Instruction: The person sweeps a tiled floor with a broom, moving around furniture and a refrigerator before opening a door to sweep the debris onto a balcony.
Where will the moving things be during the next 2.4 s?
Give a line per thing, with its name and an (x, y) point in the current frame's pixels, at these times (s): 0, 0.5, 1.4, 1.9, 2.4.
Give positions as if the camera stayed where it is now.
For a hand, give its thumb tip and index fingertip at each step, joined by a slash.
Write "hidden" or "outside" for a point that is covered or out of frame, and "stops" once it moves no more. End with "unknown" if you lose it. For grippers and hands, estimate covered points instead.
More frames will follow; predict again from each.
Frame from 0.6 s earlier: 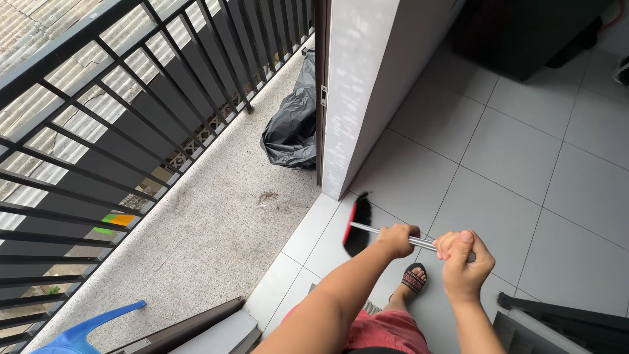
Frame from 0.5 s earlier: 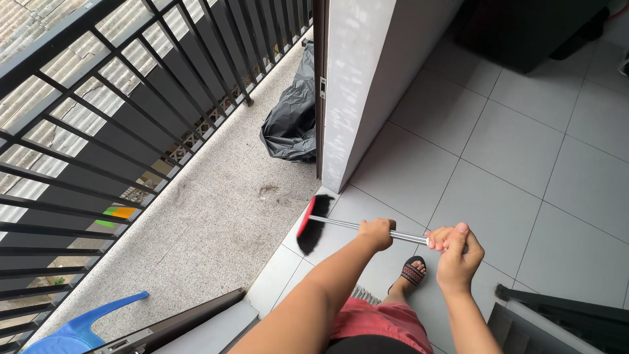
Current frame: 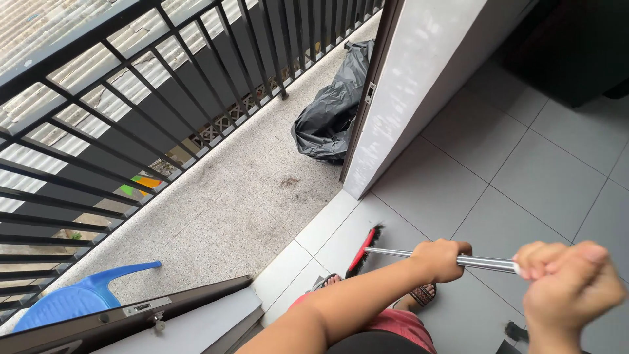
red broom with black bristles and metal handle: (395, 253) (335, 219) (273, 269) (217, 235) (179, 204)
left hand: (453, 266)/(465, 260) (400, 224)/(409, 215) (312, 226)/(312, 217) (251, 194)/(252, 190) (219, 176)/(220, 173)
right hand: (582, 252)/(555, 274) (515, 207)/(495, 236) (295, 155)/(312, 175) (211, 130)/(238, 148) (157, 131)/(184, 142)

